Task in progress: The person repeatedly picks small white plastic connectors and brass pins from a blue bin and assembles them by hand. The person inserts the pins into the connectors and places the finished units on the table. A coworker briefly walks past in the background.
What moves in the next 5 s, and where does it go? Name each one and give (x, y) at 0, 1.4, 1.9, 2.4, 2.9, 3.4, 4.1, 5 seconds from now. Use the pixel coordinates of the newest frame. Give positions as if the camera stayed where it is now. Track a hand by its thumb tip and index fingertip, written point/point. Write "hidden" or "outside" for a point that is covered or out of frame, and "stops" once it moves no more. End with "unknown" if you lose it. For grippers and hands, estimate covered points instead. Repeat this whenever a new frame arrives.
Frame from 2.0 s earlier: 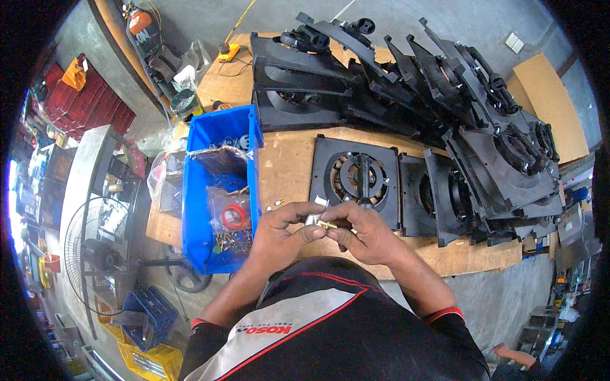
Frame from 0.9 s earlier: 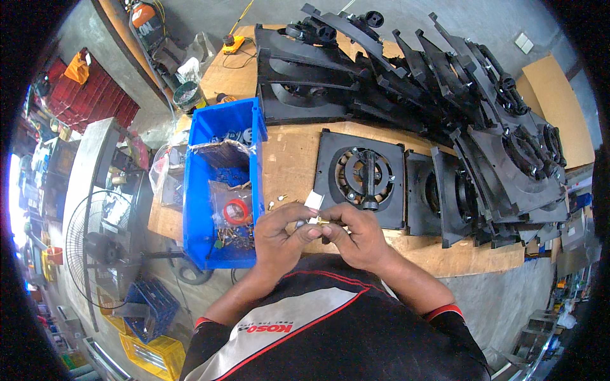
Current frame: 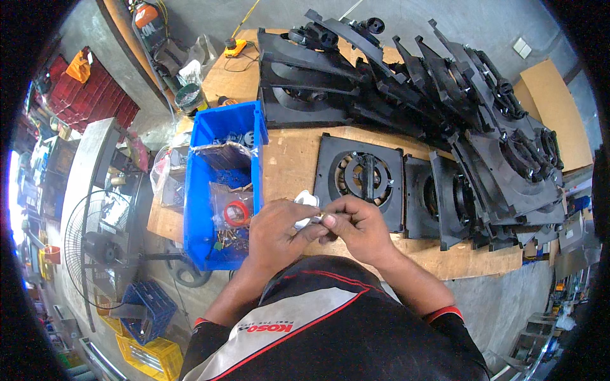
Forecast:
white thread seal tape roll: (306, 200) (308, 202) (312, 215) (315, 227) (319, 238) (358, 250) (373, 243) (375, 256)
small brass fitting: (319, 218) (322, 221) (317, 218) (331, 206) (343, 229) (374, 257) (390, 251) (398, 261)
left hand: (325, 232)/(312, 214) (322, 231)/(311, 213) (319, 227)/(311, 207) (326, 233)/(322, 202) (348, 253)/(336, 228) (380, 267)/(370, 251) (393, 261)/(382, 248) (399, 272)/(386, 263)
right hand: (322, 219)/(321, 216) (323, 227)/(318, 221) (321, 219)/(317, 228) (336, 206)/(339, 217) (348, 214)/(348, 233) (376, 243)/(377, 266) (394, 259)/(382, 246) (412, 258)/(398, 273)

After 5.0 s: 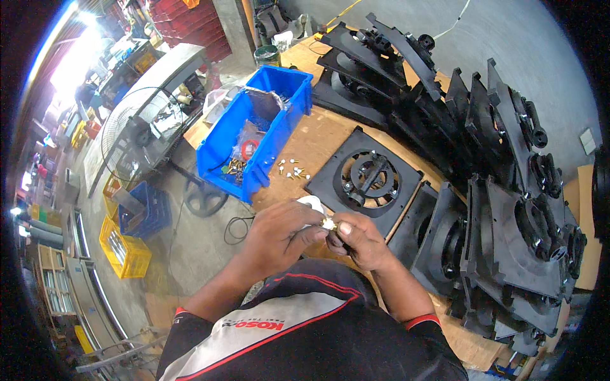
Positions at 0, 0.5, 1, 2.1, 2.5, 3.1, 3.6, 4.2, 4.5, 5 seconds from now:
white thread seal tape roll: (310, 205) (318, 198) hidden (314, 199) (308, 205) (311, 209) (314, 213) (317, 217) (334, 221) (341, 228)
small brass fitting: (329, 225) (342, 216) (336, 208) (326, 220) (327, 228) (330, 238) (335, 223) (336, 253) (346, 255) (356, 258)
left hand: (324, 236)/(318, 221) (331, 229)/(327, 215) (326, 221)/(321, 210) (318, 221)/(328, 201) (313, 232)/(323, 221) (313, 237)/(326, 224) (315, 236)/(310, 230) (329, 254)/(325, 234) (340, 262)/(343, 240) (344, 270)/(338, 248)
right hand: (340, 225)/(327, 242) (352, 213)/(344, 233) (332, 218)/(335, 209) (335, 223)/(332, 238) (337, 223)/(330, 245) (341, 225)/(346, 256) (345, 221)/(343, 242) (350, 244)/(358, 271) (363, 247)/(350, 270) (376, 252)/(344, 271)

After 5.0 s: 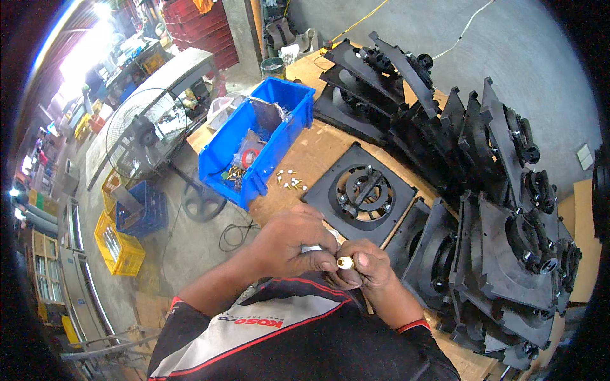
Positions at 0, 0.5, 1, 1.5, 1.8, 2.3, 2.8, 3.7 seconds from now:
white thread seal tape roll: (333, 233) (325, 222) (309, 205) (303, 204) hidden hidden hidden hidden
small brass fitting: (345, 262) (335, 257) (336, 226) (334, 219) (326, 219) (329, 219) (314, 222) (326, 224)
left hand: (333, 273)/(329, 253) (326, 267)/(334, 243) (324, 238)/(324, 222) (320, 235)/(316, 222) (320, 240)/(311, 230) (322, 234)/(307, 227) (310, 236)/(298, 233) (314, 238)/(302, 228)
right hand: (364, 257)/(334, 275) (346, 245)/(348, 278) (332, 236)/(334, 222) (341, 222)/(336, 228) (332, 223)/(332, 220) (335, 220)/(329, 222) (318, 225)/(318, 222) (332, 218)/(332, 233)

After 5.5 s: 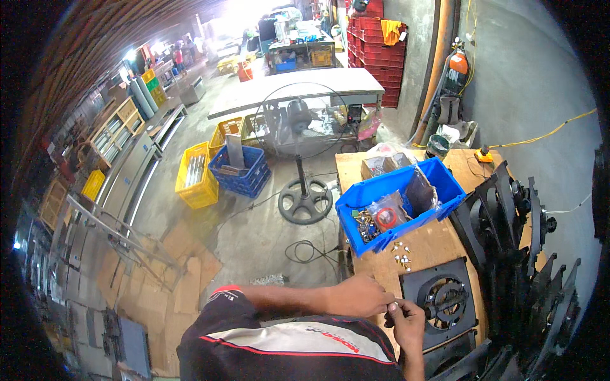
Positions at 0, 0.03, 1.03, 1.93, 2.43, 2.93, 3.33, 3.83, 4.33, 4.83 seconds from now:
white thread seal tape roll: hidden hidden (343, 229) (334, 230) (348, 208) (362, 209) (370, 212) (373, 215) stops
small brass fitting: hidden hidden hidden hidden (350, 210) (367, 219) (368, 221) (372, 222) stops
left hand: (385, 307)/(384, 298) (383, 306)/(381, 297) (343, 225)/(343, 226) (330, 231)/(330, 232) (341, 216)/(343, 215) (355, 224)/(358, 219) (362, 225)/(368, 216) (369, 223)/(368, 220) (368, 229)/(369, 223) (367, 230)/(369, 221)
right hand: (390, 304)/(388, 303) (388, 304)/(385, 302) (398, 259)/(403, 255) (357, 225)/(358, 222) (349, 215)/(355, 209) (365, 224)/(369, 216) (369, 229)/(372, 221) (369, 229)/(372, 220) (371, 229)/(374, 230) (374, 228)/(379, 224)

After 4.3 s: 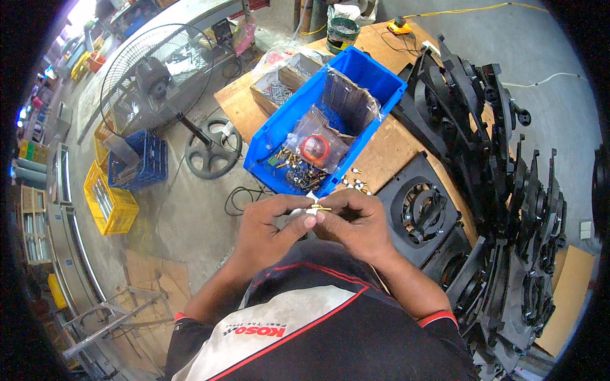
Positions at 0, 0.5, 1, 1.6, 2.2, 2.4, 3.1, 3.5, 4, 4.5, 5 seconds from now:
white thread seal tape roll: (311, 197) (310, 197) (313, 195) (311, 198) (303, 195) (304, 195) (298, 196) (289, 196) (297, 195) (292, 201) (296, 195)
small brass fitting: (320, 208) (321, 208) (325, 210) (317, 215) (318, 213) (318, 213) (314, 210) (311, 209) (315, 215) (313, 215) (332, 200)
left hand: (312, 218)/(308, 203) (313, 223)/(307, 203) (316, 219)/(315, 203) (309, 220)/(307, 208) (313, 222)/(310, 207) (317, 225)/(312, 205) (305, 221)/(299, 202) (312, 222)/(310, 192) (311, 224)/(315, 202) (312, 225)/(311, 208) (323, 219)/(324, 205)
right hand: (317, 216)/(320, 209) (322, 215)/(325, 204) (326, 216)/(323, 203) (320, 224)/(320, 206) (324, 207)/(319, 206) (323, 209)/(319, 205) (312, 220)/(314, 205) (311, 219)/(312, 206) (322, 224)/(320, 212) (325, 212)/(321, 226) (328, 210)/(330, 199)

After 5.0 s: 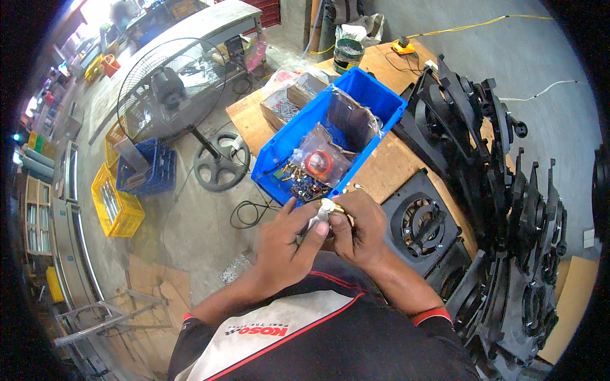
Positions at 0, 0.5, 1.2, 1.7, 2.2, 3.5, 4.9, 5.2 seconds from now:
white thread seal tape roll: (298, 201) (302, 195) (299, 194) (295, 198) (294, 196) (311, 201) (319, 193) (320, 198)
small brass fitting: (330, 206) (332, 200) (322, 219) (328, 236) (331, 228) (332, 235) (330, 215) (336, 217)
left hand: (321, 223)/(323, 211) (318, 214)/(314, 206) (313, 218)/(314, 210) (310, 227)/(319, 223) (310, 226)/(310, 217) (331, 246)/(322, 228) (333, 228)/(326, 211) (331, 227)/(324, 212)
right hand: (326, 215)/(328, 205) (341, 200)/(332, 211) (331, 201)/(339, 236) (331, 218)/(346, 247) (339, 209)/(353, 243) (333, 245)/(334, 227) (341, 212)/(327, 221) (345, 208)/(336, 230)

